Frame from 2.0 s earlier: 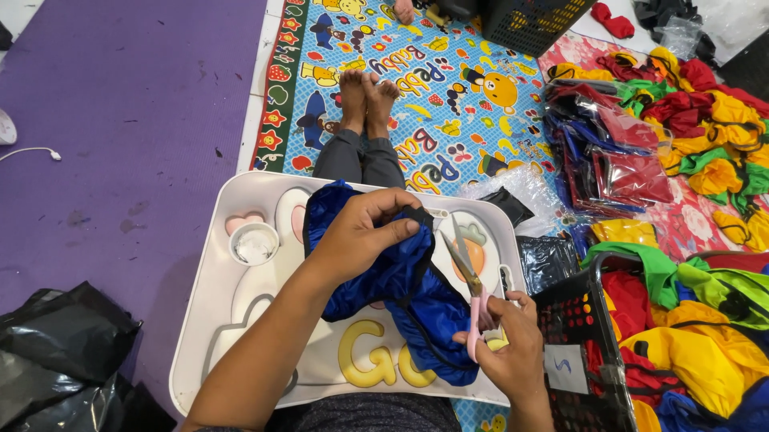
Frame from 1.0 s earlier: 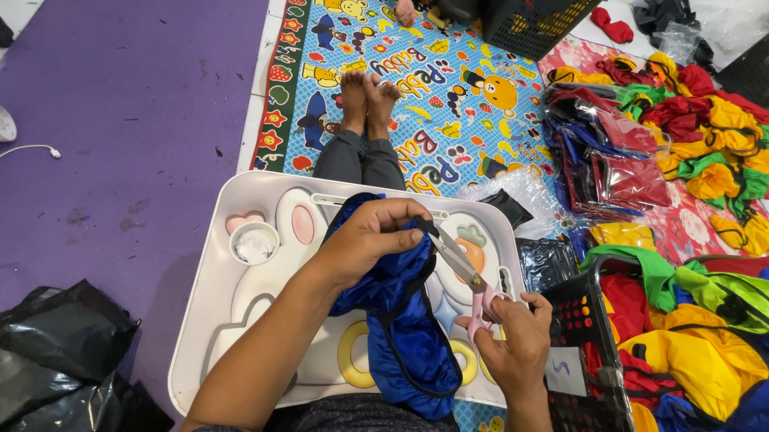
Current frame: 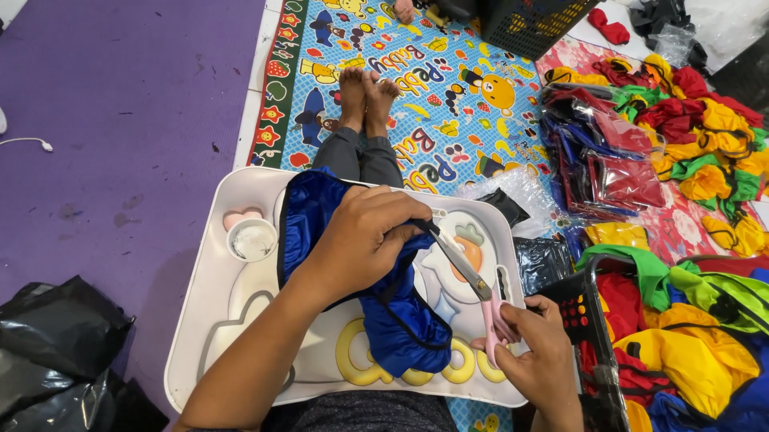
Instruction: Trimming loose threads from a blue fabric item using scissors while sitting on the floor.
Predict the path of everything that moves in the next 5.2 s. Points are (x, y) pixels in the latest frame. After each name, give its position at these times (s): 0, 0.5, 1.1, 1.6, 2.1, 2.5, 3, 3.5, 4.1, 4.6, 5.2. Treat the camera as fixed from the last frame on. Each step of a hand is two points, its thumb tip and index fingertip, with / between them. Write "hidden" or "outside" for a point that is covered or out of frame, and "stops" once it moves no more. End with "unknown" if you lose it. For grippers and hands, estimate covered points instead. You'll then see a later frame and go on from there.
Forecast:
blue fabric item with black trim: (384, 288) (385, 289) (385, 289) (384, 289) (385, 291) (395, 305) (408, 306) (401, 303) (396, 299) (375, 295) (369, 293)
pink-handled scissors: (483, 290) (490, 288) (489, 287) (490, 284) (519, 268) (501, 210) (482, 212) (514, 205) (527, 216) (475, 275) (471, 288)
left hand: (411, 233)/(426, 219) (410, 231)/(427, 220) (409, 231)/(426, 219) (409, 231)/(426, 218) (411, 230)/(417, 220) (423, 242)/(430, 230) (430, 243)/(432, 240) (431, 245)/(437, 237) (432, 249)/(429, 244) (418, 236)/(416, 226) (414, 238)/(416, 228)
right hand: (487, 343)/(500, 315) (500, 338)/(509, 315) (497, 338)/(508, 313) (503, 335)/(509, 312) (491, 313)/(506, 297) (432, 254)/(459, 245) (440, 242)/(455, 241) (461, 234)/(479, 231) (454, 237)/(481, 236) (458, 334)/(479, 298) (482, 340)/(485, 310)

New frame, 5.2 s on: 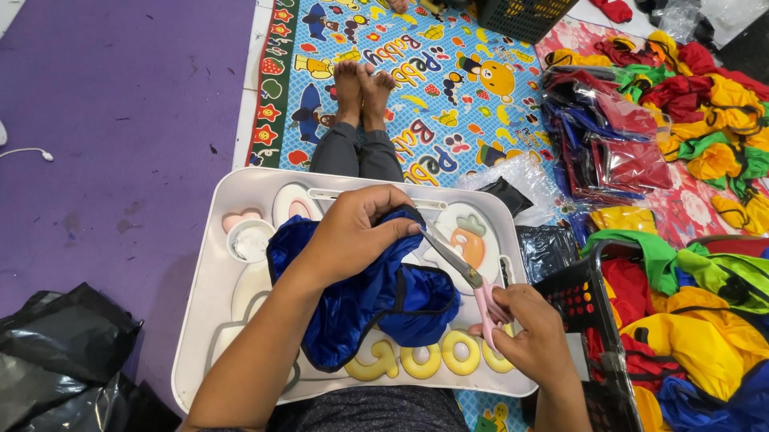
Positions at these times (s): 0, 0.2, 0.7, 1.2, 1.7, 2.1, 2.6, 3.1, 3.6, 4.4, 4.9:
blue fabric item with black trim: (370, 288) (370, 287) (369, 286) (370, 286) (370, 287) (378, 286) (386, 298) (387, 297) (388, 297) (389, 284) (391, 282)
pink-handled scissors: (475, 278) (476, 281) (482, 279) (482, 274) (493, 269) (477, 283) (468, 284) (468, 283) (468, 282) (481, 286) (480, 285)
right hand: (487, 330)/(489, 300) (482, 333)/(488, 300) (484, 338)/(496, 298) (490, 325)/(500, 298) (490, 320)/(498, 300) (461, 345)/(477, 312) (455, 342)/(472, 310) (462, 334)/(475, 306) (458, 329)/(471, 307) (490, 344)/(497, 313) (478, 344)/(495, 315)

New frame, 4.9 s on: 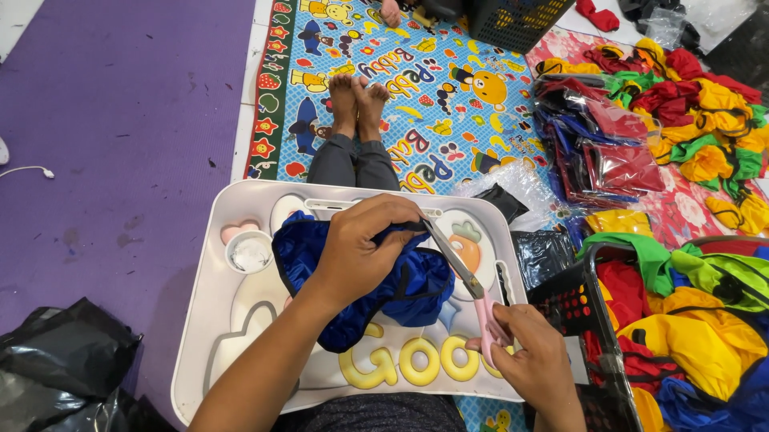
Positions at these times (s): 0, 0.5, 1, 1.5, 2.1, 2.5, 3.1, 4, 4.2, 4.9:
blue fabric item with black trim: (384, 286) (384, 285) (384, 294) (383, 304) (386, 289) (387, 296) (382, 286) (408, 258) (409, 257) (401, 272)
pink-handled scissors: (475, 288) (497, 281) (469, 290) (471, 288) (518, 241) (476, 191) (485, 204) (535, 245) (539, 244) (542, 224)
left hand: (409, 237)/(417, 223) (412, 232)/(419, 219) (417, 235)/(418, 219) (416, 238)/(418, 224) (414, 239)/(417, 223) (421, 253)/(427, 235) (379, 236)/(386, 246) (367, 197)/(381, 205) (375, 197)/(382, 207) (386, 233)/(391, 246)
right hand: (475, 346)/(490, 317) (475, 342)/(493, 314) (465, 346)/(477, 317) (477, 340)/(484, 310) (477, 292)/(492, 273) (431, 245)/(451, 231) (437, 245)/(454, 237) (471, 243)/(497, 249) (475, 244)/(500, 248) (481, 241)/(504, 241)

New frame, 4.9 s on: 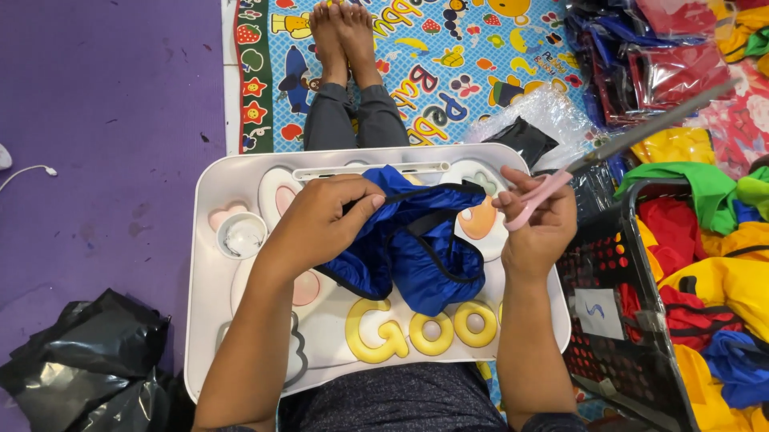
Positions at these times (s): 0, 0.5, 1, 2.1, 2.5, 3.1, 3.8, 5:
blue fabric item with black trim: (399, 240) (409, 252) (409, 236) (431, 228) (434, 230) (428, 227) (417, 231) (409, 228)
pink-handled scissors: (583, 163) (489, 177) (564, 180) (553, 210) (521, 200) (592, 200) (558, 162) (549, 156)
left hand: (378, 197)/(386, 211) (410, 223)/(424, 225) (370, 218)/(381, 208) (402, 189)/(409, 207) (414, 198)/(417, 217) (376, 180)/(378, 183) (354, 210)/(374, 201) (333, 165)/(336, 144)
right hand: (502, 190)/(532, 188) (433, 218)/(455, 208) (484, 201)/(511, 205) (475, 214)/(509, 223) (448, 211)/(478, 215) (495, 212)/(523, 214) (493, 206)/(511, 201) (469, 175)/(492, 181)

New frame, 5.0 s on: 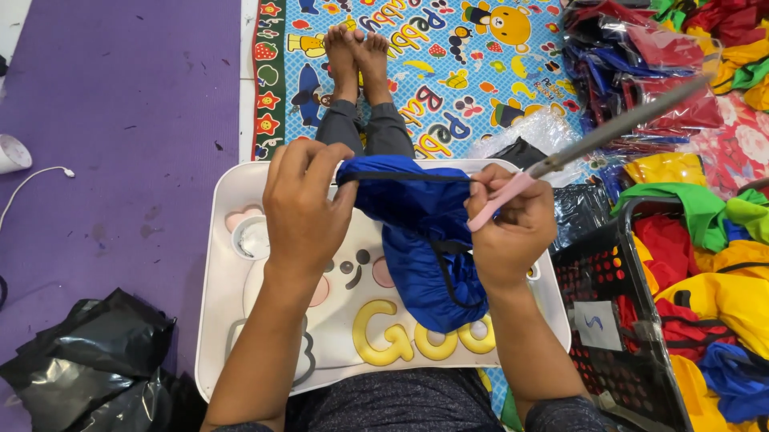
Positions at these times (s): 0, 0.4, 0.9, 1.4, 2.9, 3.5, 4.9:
blue fabric item with black trim: (418, 230) (421, 225) (402, 248) (402, 250) (391, 243) (402, 242) (427, 239)
pink-handled scissors: (548, 166) (637, 194) (542, 150) (543, 152) (555, 155) (556, 178) (544, 223)
left hand: (348, 170)/(353, 150) (369, 163)/(352, 145) (359, 187)/(358, 205) (374, 192)/(387, 178) (356, 208)/(368, 196) (385, 204)/(395, 200) (405, 221)/(435, 189)
right hand: (474, 182)/(495, 188) (526, 177)/(554, 198) (488, 183)/(509, 182) (485, 185)/(506, 184) (493, 188)/(514, 189) (488, 197)/(514, 200) (458, 215)/(486, 221)

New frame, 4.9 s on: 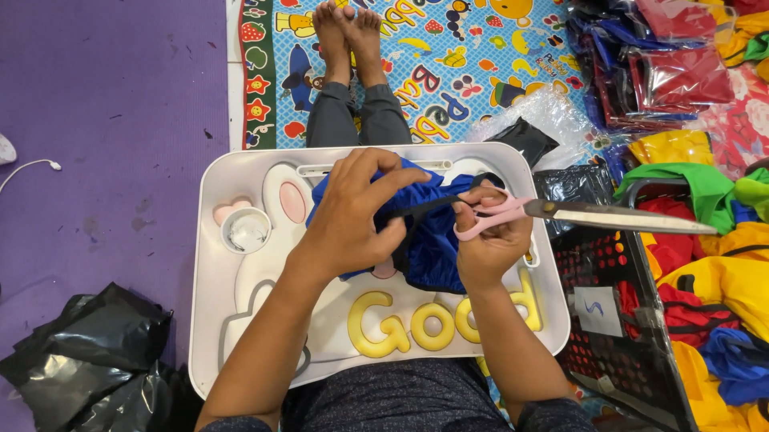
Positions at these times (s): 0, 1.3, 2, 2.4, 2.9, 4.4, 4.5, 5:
blue fabric item with black trim: (421, 228) (416, 236) (414, 240) (413, 239) (414, 237) (405, 230) (403, 229) (369, 206)
pink-handled scissors: (543, 209) (533, 169) (533, 169) (526, 170) (544, 176) (512, 178) (517, 184) (435, 184)
left hand: (396, 209)/(427, 175) (411, 210)/(421, 191) (394, 201)/(417, 198) (412, 204)/(412, 197) (401, 207)/(413, 190) (400, 193)/(396, 171) (397, 191)/(388, 165) (359, 163)/(332, 131)
right hand: (454, 202)/(483, 208) (450, 191)/(476, 194) (450, 189)/(478, 192) (445, 192)/(472, 193) (459, 196)/(483, 196) (440, 199)/(465, 198) (443, 199)/(469, 200) (394, 227)/(428, 210)

